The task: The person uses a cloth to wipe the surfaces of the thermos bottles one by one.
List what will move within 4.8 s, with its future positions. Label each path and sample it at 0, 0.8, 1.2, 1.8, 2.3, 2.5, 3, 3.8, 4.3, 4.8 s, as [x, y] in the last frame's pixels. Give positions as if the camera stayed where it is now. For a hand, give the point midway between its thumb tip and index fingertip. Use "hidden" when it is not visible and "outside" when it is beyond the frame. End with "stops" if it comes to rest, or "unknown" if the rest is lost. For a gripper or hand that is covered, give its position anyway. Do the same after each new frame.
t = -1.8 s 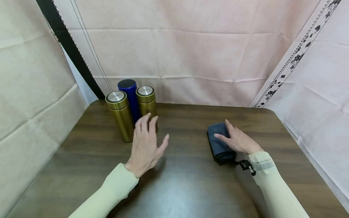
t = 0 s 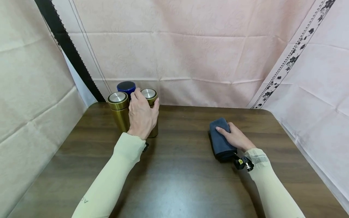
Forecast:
gold thermos bottle: [151, 113] [176, 120] [180, 120] stops
dark gray-blue folded cloth: [222, 140] [217, 128] [210, 123] [202, 119] [196, 117] [197, 117] [194, 125] [190, 137] [191, 139] [195, 130]
left hand: [147, 94] [176, 101] [183, 102] stops
right hand: [219, 126] [219, 114] [214, 109] [204, 108] [195, 114] [195, 115] [190, 126] [187, 138] [189, 141] [191, 129]

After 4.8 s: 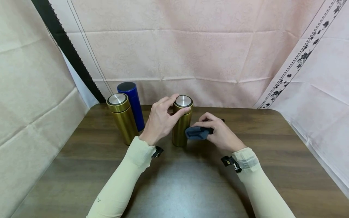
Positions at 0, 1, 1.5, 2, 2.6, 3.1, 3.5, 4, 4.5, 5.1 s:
dark gray-blue folded cloth: [198, 133] [191, 129] [189, 136] [189, 143] [192, 147] [191, 145] [194, 135] [194, 127] [190, 127] [185, 134]
right hand: [195, 131] [187, 127] [185, 136] [186, 141] [188, 145] [191, 143] [195, 133] [192, 125] [187, 123] [180, 129]

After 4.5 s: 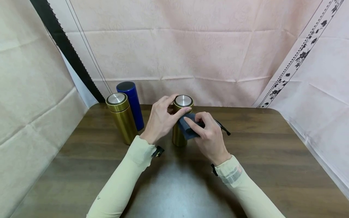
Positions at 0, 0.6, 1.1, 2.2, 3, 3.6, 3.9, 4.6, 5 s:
dark gray-blue folded cloth: [190, 127] [184, 133] [184, 140] [186, 150] [187, 146] [209, 133] [209, 126] [201, 122] [199, 125]
right hand: [187, 122] [179, 128] [177, 134] [176, 145] [182, 142] [206, 116] [212, 108] [196, 105] [191, 113]

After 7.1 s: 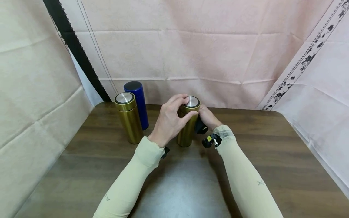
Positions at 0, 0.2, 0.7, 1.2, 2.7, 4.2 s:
dark gray-blue folded cloth: [201, 126] [199, 133] [199, 135] [201, 131] [201, 100] [188, 100]
left hand: [192, 108] [192, 108] [192, 108] [190, 107] [188, 116] [188, 116]
right hand: [190, 108] [186, 110] [185, 117] [194, 113] [198, 98] [187, 99]

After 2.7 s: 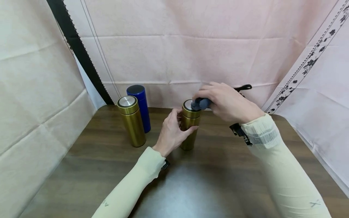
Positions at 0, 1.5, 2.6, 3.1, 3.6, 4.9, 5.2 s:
dark gray-blue folded cloth: [203, 104] [190, 104] [195, 103] [191, 99] [198, 99] [218, 112] [215, 122]
right hand: [199, 102] [189, 103] [196, 103] [193, 98] [198, 101] [210, 93] [211, 103]

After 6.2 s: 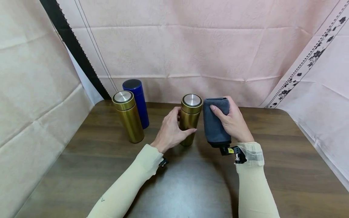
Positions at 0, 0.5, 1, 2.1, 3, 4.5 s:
gold thermos bottle: [190, 120] [184, 110] [173, 99] [161, 91] [162, 92] [164, 94]
dark gray-blue folded cloth: [216, 122] [220, 124] [221, 116] [211, 123] [210, 126] [210, 129]
left hand: [190, 119] [186, 109] [175, 98] [159, 90] [159, 91] [161, 92]
right hand: [213, 104] [212, 108] [218, 98] [206, 115] [201, 109] [199, 115]

